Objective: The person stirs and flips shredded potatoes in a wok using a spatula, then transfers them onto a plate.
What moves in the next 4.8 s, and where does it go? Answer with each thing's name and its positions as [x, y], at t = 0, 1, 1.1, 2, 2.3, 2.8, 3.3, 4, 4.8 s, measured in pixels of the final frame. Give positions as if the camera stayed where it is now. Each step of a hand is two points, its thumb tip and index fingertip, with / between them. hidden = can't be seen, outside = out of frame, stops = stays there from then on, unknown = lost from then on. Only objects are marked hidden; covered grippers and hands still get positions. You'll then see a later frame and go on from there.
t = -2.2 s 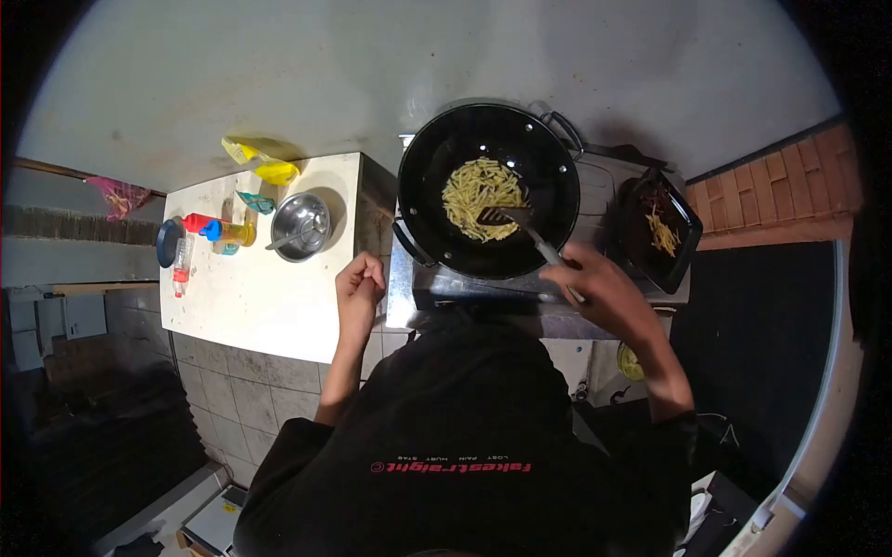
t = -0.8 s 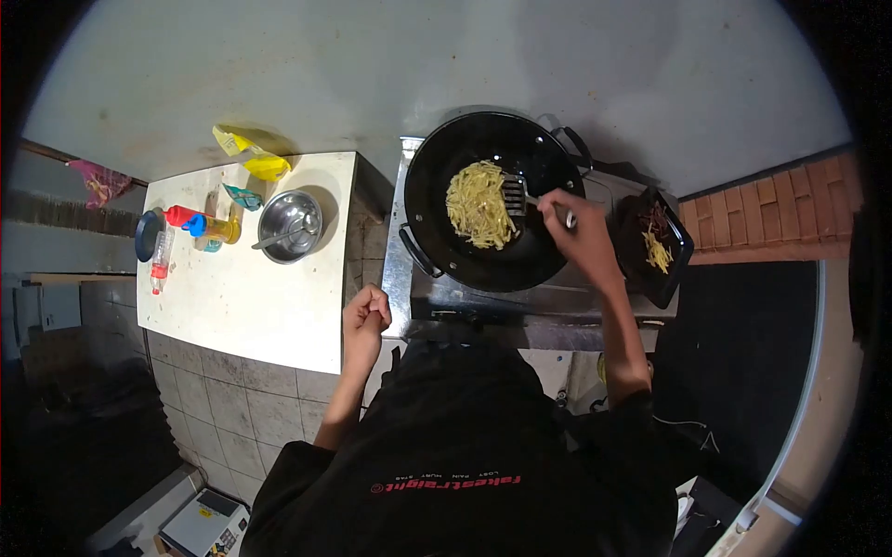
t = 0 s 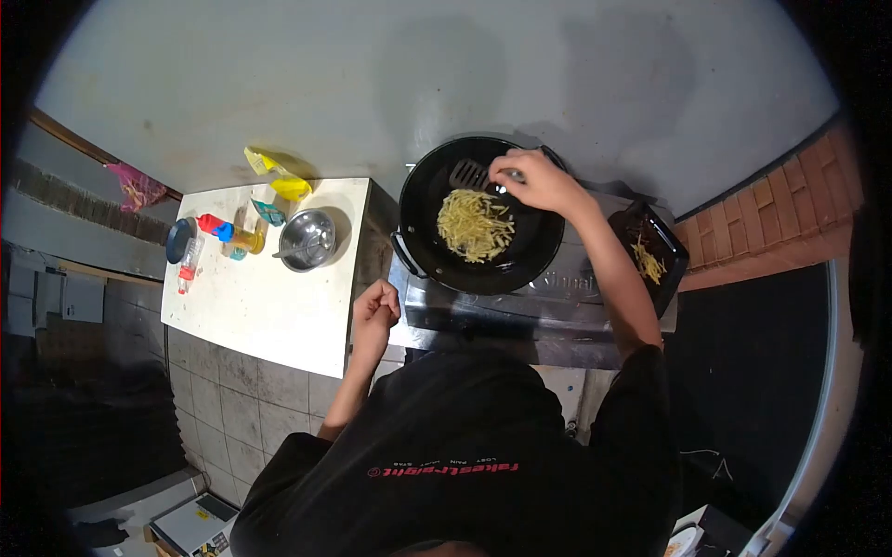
slotted metal spatula: [485, 181] [509, 179] [521, 186] [497, 241] [502, 239] [515, 231] [509, 239] [494, 246] [489, 242]
left hand: [389, 310]/[392, 305] [375, 315]/[377, 310] [374, 316]/[376, 311] [384, 316]/[387, 311] [387, 317]/[388, 312] [394, 318]/[396, 313] [390, 320]/[392, 314] [387, 315]/[389, 309] [346, 307]/[348, 301]
right hand: [502, 178]/[498, 176] [521, 181]/[525, 180] [536, 184]/[542, 185] [517, 245]/[519, 251] [517, 243]/[520, 250] [526, 255]/[527, 251] [522, 246]/[523, 250] [502, 255]/[501, 258] [503, 264]/[501, 269]

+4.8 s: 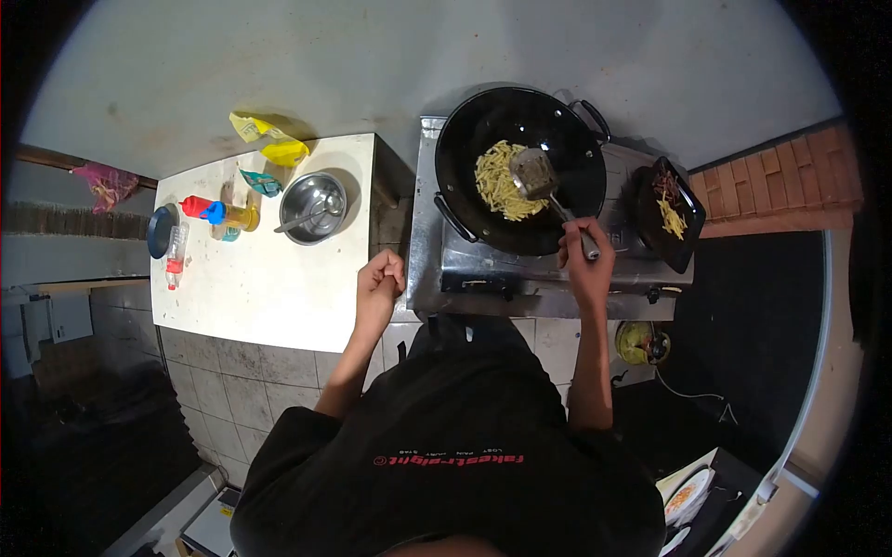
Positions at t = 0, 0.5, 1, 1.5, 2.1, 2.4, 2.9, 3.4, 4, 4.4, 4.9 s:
slotted metal spatula: [555, 203] [541, 207] [556, 201] [573, 195] [572, 190] [580, 190] [583, 193] [570, 195] [567, 191] [575, 193] [566, 190]
pile of shredded potatoes: [511, 181] [534, 178] [551, 182] [560, 184] [556, 182] [561, 181] [564, 182] [553, 181] [552, 181] [560, 180] [549, 180]
left hand: [394, 285]/[399, 278] [427, 293]/[432, 287] [464, 312]/[472, 305] [470, 309]/[478, 302] [479, 301]/[487, 292] [489, 292]/[497, 283] [487, 291]/[494, 284] [479, 297]/[486, 289] [471, 301]/[480, 295] stops
right hand: [571, 227]/[567, 231] [561, 216]/[558, 225] [570, 211]/[570, 217] [587, 213]/[586, 212] [586, 191]/[580, 198] [609, 184]/[599, 191] [606, 197]/[597, 203] [581, 198]/[577, 206] [607, 189]/[598, 194] [594, 198]/[587, 204] [578, 199]/[577, 203]

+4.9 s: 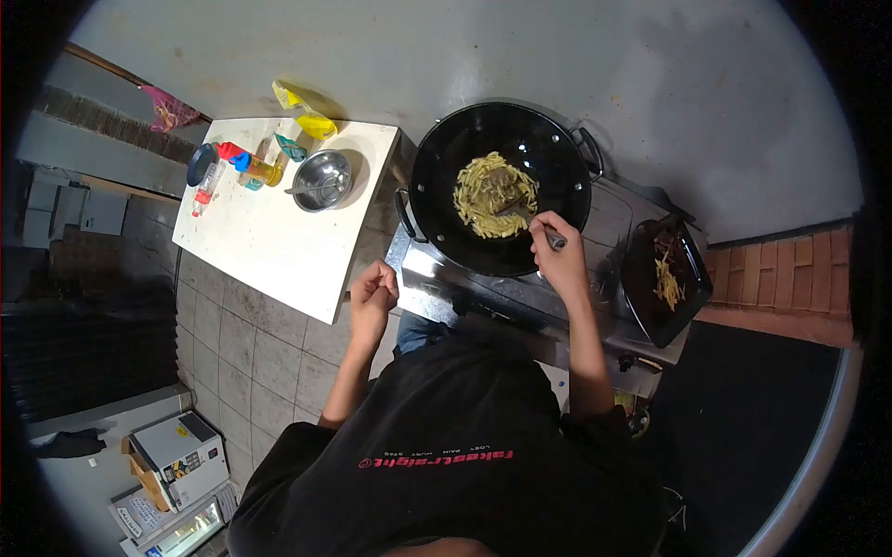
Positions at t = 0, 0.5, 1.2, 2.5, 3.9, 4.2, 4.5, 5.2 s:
slotted metal spatula: [524, 213] [527, 210] [524, 206] [537, 187] [525, 203] stops
right hand: [534, 225]/[534, 230] [532, 243]/[535, 241] [536, 221]/[531, 227] [554, 184]/[552, 194] [543, 208]/[536, 216] [541, 209]/[536, 217] [541, 219]/[542, 220] [539, 227]/[540, 228]

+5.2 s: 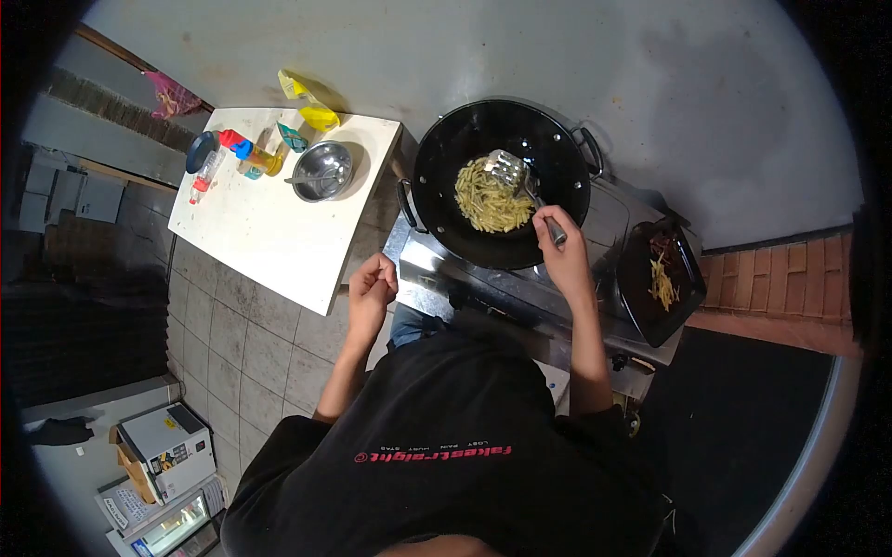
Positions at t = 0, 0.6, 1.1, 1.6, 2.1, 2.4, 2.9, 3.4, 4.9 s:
slotted metal spatula: [532, 196] [546, 199] [572, 151] [539, 164] [536, 141] [514, 140] [530, 149] [529, 145] [543, 171]
right hand: [540, 220]/[541, 222] [555, 224]/[555, 224] [582, 160]/[586, 149] [542, 149]/[549, 147] [550, 150]/[543, 137] [531, 145]/[525, 135] [542, 147]/[544, 140] [535, 145]/[537, 138] [556, 197]/[555, 187]

